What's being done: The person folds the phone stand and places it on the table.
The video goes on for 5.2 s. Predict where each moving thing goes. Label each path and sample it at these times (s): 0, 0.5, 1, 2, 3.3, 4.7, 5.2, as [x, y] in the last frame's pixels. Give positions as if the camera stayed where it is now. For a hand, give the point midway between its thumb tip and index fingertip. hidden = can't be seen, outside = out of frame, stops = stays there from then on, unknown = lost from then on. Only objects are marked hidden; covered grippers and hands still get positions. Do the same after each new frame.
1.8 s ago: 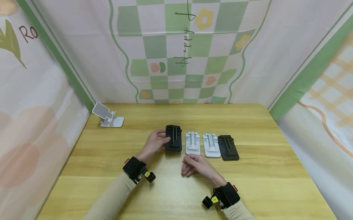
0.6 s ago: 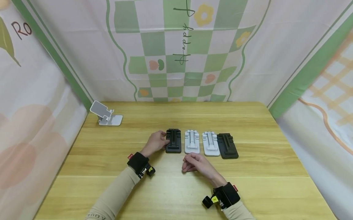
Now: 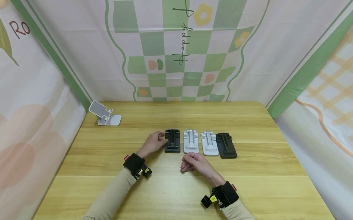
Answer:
white phone stand with gray pad: [105, 115] [105, 115] [105, 115] [105, 115] [110, 112] [156, 132] [167, 148]
left hand: [171, 138] [148, 126] [112, 111] [101, 109] [109, 106] [159, 123] [173, 138]
right hand: [189, 160] [188, 159] [187, 160] [187, 161] [186, 161] [182, 150] [183, 148]

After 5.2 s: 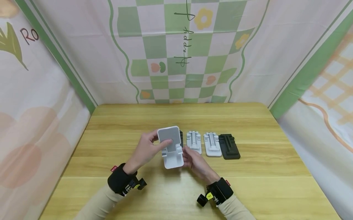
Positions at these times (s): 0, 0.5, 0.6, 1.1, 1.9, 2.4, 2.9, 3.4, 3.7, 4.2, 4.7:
white phone stand with gray pad: [171, 147] [177, 156] [177, 157] [177, 157] [176, 156] [176, 157] stops
left hand: [176, 139] [183, 146] [184, 147] [183, 147] [185, 149] [183, 149] stops
right hand: [186, 148] [186, 149] [186, 150] [185, 154] [186, 154] [185, 156] [185, 155] [184, 157] stops

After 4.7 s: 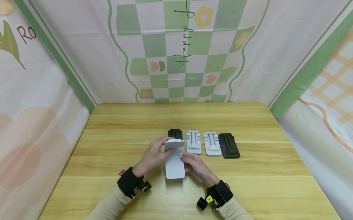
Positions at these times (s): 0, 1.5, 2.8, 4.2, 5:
white phone stand with gray pad: [175, 159] [175, 157] [176, 156] [178, 152] [178, 150]
left hand: [182, 147] [178, 144] [179, 148] [180, 158] [181, 158]
right hand: [183, 158] [185, 154] [188, 153] [191, 150] [191, 147]

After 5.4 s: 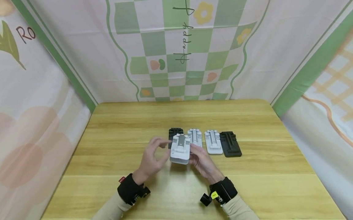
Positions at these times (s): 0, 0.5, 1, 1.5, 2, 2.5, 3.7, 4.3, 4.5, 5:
white phone stand with gray pad: [180, 149] [180, 150] [180, 151] [180, 151] [180, 152] [179, 153] [173, 149] [159, 138] stops
left hand: [176, 148] [174, 140] [180, 147] [180, 147] [180, 148] [180, 149] [172, 147] [159, 137] stops

